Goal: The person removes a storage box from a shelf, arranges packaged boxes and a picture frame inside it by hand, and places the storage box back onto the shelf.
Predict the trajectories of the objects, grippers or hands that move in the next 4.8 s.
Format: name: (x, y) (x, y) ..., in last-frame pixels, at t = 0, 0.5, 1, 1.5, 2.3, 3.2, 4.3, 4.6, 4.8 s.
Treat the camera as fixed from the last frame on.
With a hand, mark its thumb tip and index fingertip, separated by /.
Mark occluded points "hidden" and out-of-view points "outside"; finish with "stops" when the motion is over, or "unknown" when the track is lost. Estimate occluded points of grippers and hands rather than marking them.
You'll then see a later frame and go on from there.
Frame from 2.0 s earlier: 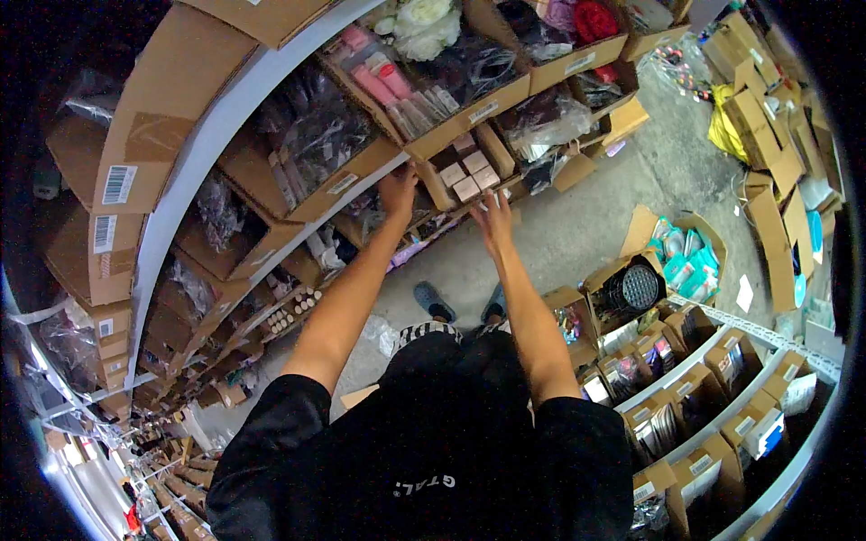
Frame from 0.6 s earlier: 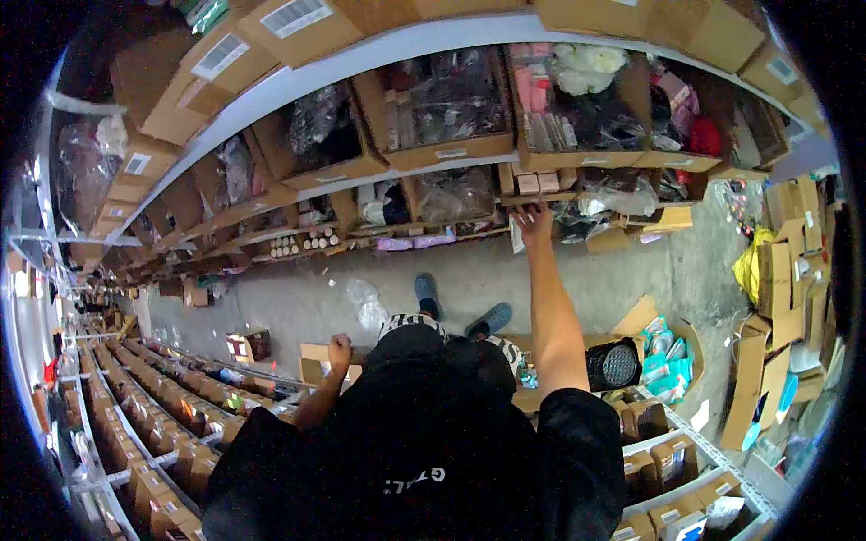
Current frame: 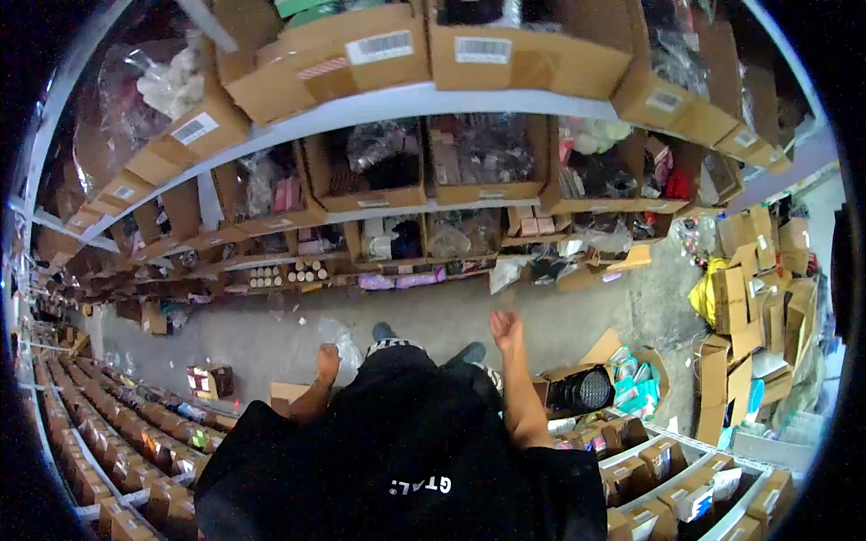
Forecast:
large cardboard storage box: (332, 47) (332, 47) (332, 47) (332, 47) (332, 47) (325, 4) (315, 115) (299, 137) (312, 143)
left hand: (338, 352)/(334, 348) (321, 333)/(319, 333) (338, 388)/(334, 390) (343, 405)/(341, 407) (282, 368)/(286, 368) (305, 381)/(308, 386) (155, 282)/(186, 188) (139, 345)/(191, 205) (182, 363)/(193, 221)
right hand: (513, 311)/(505, 309) (475, 312)/(468, 311) (459, 285)/(451, 285) (448, 299)/(442, 302) (349, 220)/(356, 206) (273, 97)/(274, 74) (263, 338)/(247, 335) (258, 363)/(246, 362) (265, 369)/(253, 366)

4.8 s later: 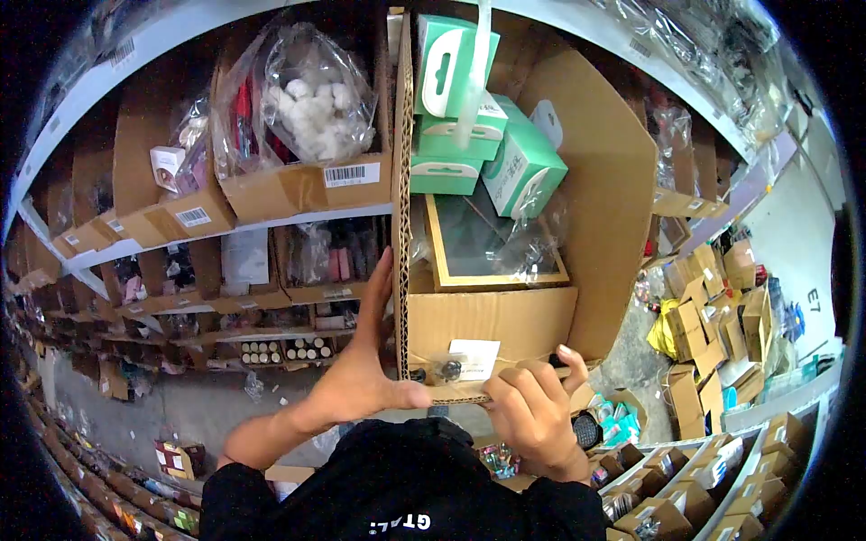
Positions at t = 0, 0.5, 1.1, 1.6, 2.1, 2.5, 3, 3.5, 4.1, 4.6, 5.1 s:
large cardboard storage box: (514, 223) (510, 248) (521, 288) (522, 386) (524, 419) (503, 421) (545, 405) (557, 390) (494, 394) (468, 400) (457, 395)
left hand: (439, 401)/(382, 267) (425, 418)/(380, 292) (410, 478)/(382, 363) (368, 525)/(378, 433) (391, 488)/(421, 426) (407, 463)/(438, 411) (472, 435)/(496, 394) (511, 403)/(518, 377) (453, 388)/(455, 385) (433, 389)/(436, 385) (422, 396)/(426, 387)
right hand: (491, 393)/(492, 389) (670, 370)/(685, 293) (626, 343)/(623, 328) (596, 497)/(596, 483) (549, 496)/(552, 486) (532, 475)/(533, 469) (549, 451)/(550, 450) (552, 428)/(554, 425) (490, 422)/(497, 420) (460, 421)/(464, 420) (451, 416)/(452, 417)

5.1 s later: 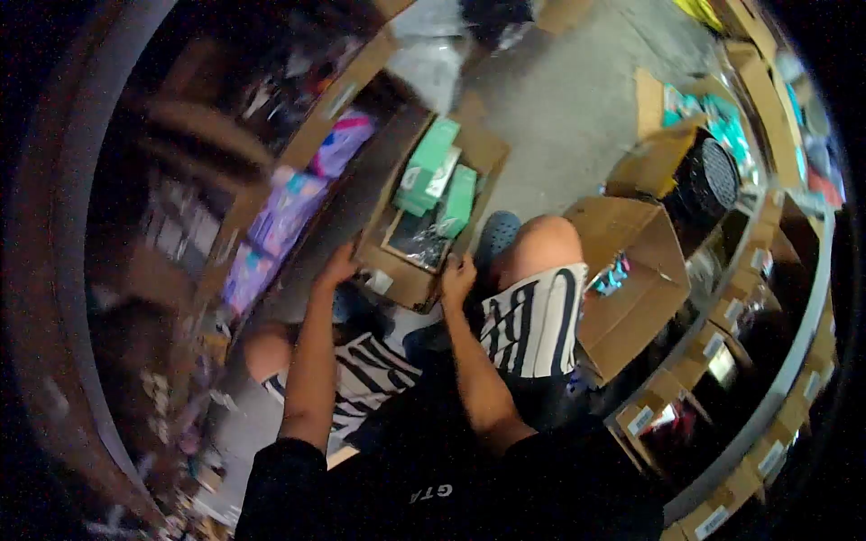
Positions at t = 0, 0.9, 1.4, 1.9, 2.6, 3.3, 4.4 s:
large cardboard storage box: (433, 206) (426, 219) (427, 224) (427, 216) stops
left hand: (366, 260)/(364, 235) (393, 284)/(388, 274) (397, 279)/(392, 266) (397, 297)/(394, 294) (405, 293)/(405, 275) (398, 299)/(403, 287) (400, 303)/(404, 296)
right hand: (451, 254)/(457, 250) (459, 252)/(458, 245) (455, 264)/(455, 252) (441, 288)/(442, 285) (429, 295)/(427, 271) (435, 308)/(436, 287) (432, 292)/(433, 278)

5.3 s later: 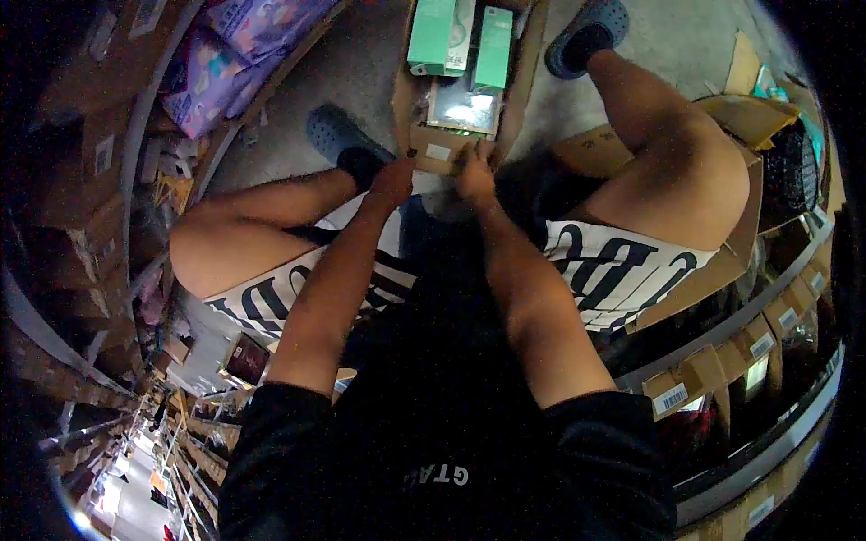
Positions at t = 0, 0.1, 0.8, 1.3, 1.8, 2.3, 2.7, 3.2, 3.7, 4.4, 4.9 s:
large cardboard storage box: (465, 78) (466, 79) (467, 78) (470, 72) (468, 73) (469, 73) (473, 63) (471, 66) (453, 74) stops
wooden picture frame: (463, 108) (463, 108) (463, 108) (462, 105) (463, 103) (460, 106) (462, 120) (465, 101) (457, 83) (421, 105) (422, 93)
left hand: (406, 173)/(413, 166) (407, 178)/(410, 172) (425, 161)/(421, 148) (435, 147)/(426, 127) (434, 166)/(428, 137) (438, 158)/(433, 130) (440, 162)/(436, 139) (431, 137)/(433, 124) (429, 88)/(415, 61) (389, 83)/(393, 74) (378, 74)/(385, 71)
right hand: (457, 174)/(470, 148) (456, 175)/(467, 147) (456, 157)/(468, 132) (480, 121)/(476, 121) (481, 112)/(475, 115) (476, 117)/(464, 119) (480, 133)/(471, 136) (502, 93)/(486, 102) (514, 67)/(496, 84) (467, 65)/(494, 21) (470, 85)/(511, 73)

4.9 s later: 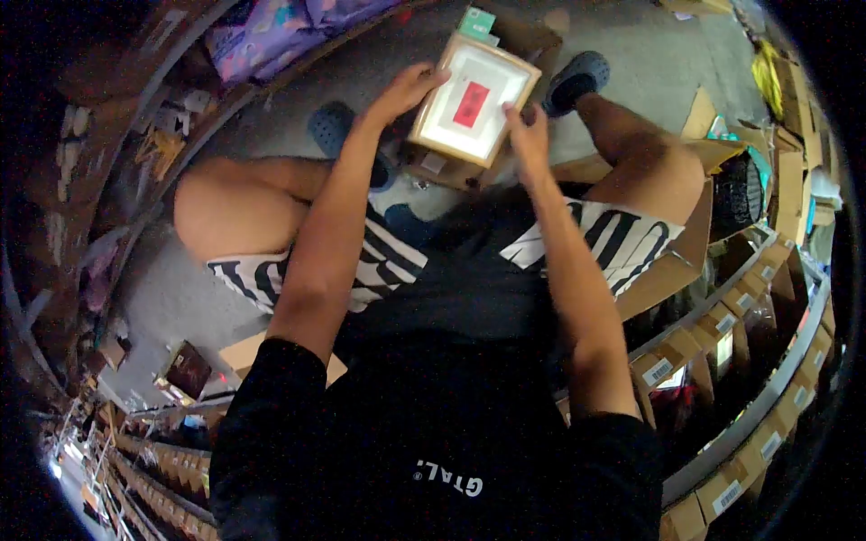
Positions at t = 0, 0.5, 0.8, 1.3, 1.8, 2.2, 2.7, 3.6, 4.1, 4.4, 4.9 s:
wooden picture frame: (472, 103) (485, 112) (489, 124) (474, 154) (460, 148) (454, 147) (465, 157) (463, 163) stops
green packaged box: (476, 23) (476, 23) (476, 23) (476, 23) (476, 23) (476, 23) (476, 23) (472, 47) (498, 76) (492, 110) (489, 126)
left hand: (450, 76)/(442, 78) (445, 106)/(451, 115) (444, 130)/(439, 138) (453, 142)/(454, 116) (438, 158)/(432, 145) (427, 137)/(426, 117) (437, 145)/(445, 130) (439, 157)/(445, 143) stops
right hand: (508, 106)/(534, 105) (513, 123)/(514, 111) (524, 123)/(522, 99) (470, 143)/(471, 124) (479, 143)/(477, 123) (466, 130)/(463, 116) (466, 125)/(469, 124) (463, 66)/(463, 80) (530, 69)/(519, 79) (515, 74)/(529, 116) (477, 100)/(500, 120)

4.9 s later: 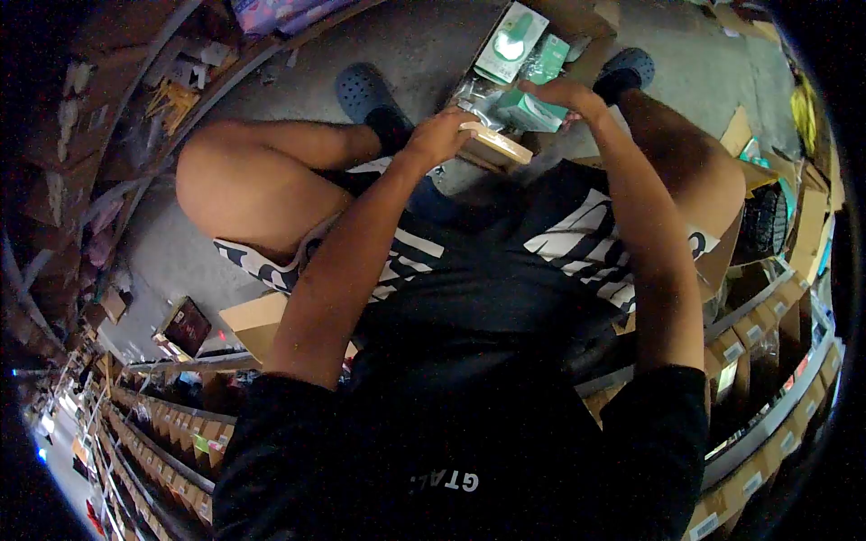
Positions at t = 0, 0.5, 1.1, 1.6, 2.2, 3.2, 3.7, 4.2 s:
wooden picture frame: (495, 145) (498, 146) (517, 141) (517, 146) (513, 147) (510, 139) (510, 131) (501, 125)
left hand: (470, 134)/(476, 122) (477, 132)/(476, 119) (509, 130)/(519, 106) (506, 134)/(518, 106) (506, 135)/(520, 106) (506, 145)/(513, 110) (498, 126)/(500, 114) (497, 105)/(489, 73)
right hand: (520, 80)/(541, 105) (519, 88)/(542, 102) (515, 86)/(543, 102) (503, 67)/(507, 70) (497, 63)/(501, 70) (493, 92)/(494, 68) (489, 92)/(501, 56) (496, 98)/(497, 64)

